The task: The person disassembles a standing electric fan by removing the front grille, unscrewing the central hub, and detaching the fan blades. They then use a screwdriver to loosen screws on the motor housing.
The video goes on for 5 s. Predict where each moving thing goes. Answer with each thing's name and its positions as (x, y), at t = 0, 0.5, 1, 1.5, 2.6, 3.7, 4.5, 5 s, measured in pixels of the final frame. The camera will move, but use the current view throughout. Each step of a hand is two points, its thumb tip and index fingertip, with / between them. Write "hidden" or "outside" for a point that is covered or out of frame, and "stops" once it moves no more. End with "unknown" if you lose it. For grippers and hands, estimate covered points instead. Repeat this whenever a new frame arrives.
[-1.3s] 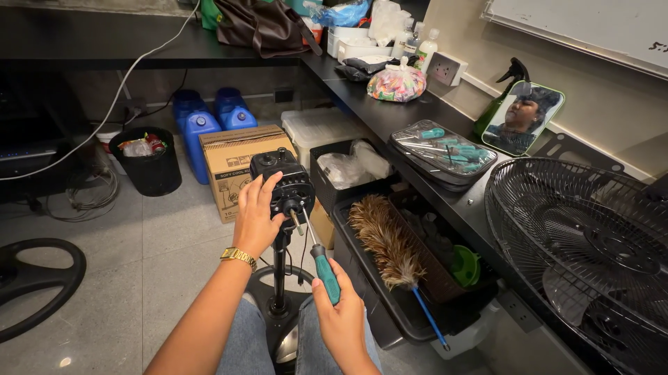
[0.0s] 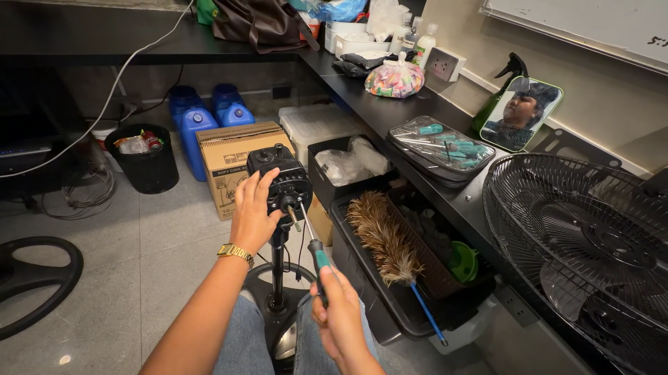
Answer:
teal-handled screwdriver: (318, 255) (326, 253) (324, 245) stops
left hand: (282, 215)/(277, 171) (283, 212)/(279, 170) (301, 193)/(285, 162) (308, 193)/(298, 155) (304, 191)/(299, 155) stops
right hand: (328, 270)/(320, 269) (336, 259)/(321, 261) (322, 259)/(341, 241) (316, 265)/(334, 247) (315, 266)/(338, 247) (332, 254)/(336, 249) (327, 259)/(339, 251) (327, 258)/(332, 258)

